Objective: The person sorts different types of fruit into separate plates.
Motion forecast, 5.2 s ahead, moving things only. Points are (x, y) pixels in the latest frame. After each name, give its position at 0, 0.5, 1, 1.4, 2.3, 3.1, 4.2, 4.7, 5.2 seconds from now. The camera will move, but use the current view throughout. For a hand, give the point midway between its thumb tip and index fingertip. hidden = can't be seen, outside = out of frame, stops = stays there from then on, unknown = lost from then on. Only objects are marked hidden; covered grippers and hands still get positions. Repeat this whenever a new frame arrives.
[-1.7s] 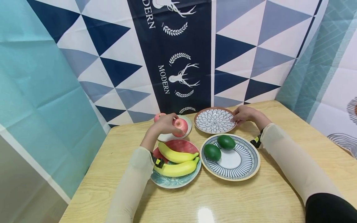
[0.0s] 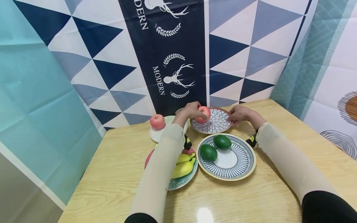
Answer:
left hand: (209, 114) (212, 114) (213, 113) (213, 112) (213, 112) (211, 111) (189, 109) (174, 114) (166, 119)

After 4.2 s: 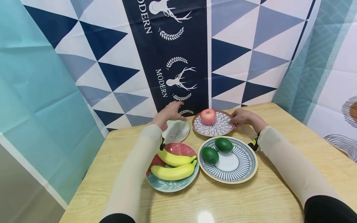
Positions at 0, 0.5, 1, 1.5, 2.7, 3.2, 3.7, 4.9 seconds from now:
red apple: (160, 123) (160, 123) (160, 123) (161, 123) (161, 121) (162, 120) (168, 120) (186, 119)
left hand: (191, 111) (176, 116) (168, 121) (172, 122) (171, 122) (172, 121) (179, 121) (197, 121)

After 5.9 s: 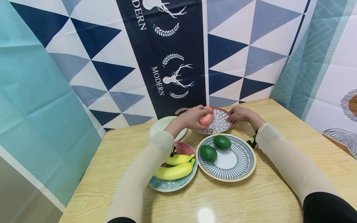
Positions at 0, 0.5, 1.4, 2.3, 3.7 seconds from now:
red apple: (205, 120) (213, 120) (216, 122) (216, 124) (212, 124)
left hand: (216, 121) (224, 122) (227, 123) (228, 125) (213, 117)

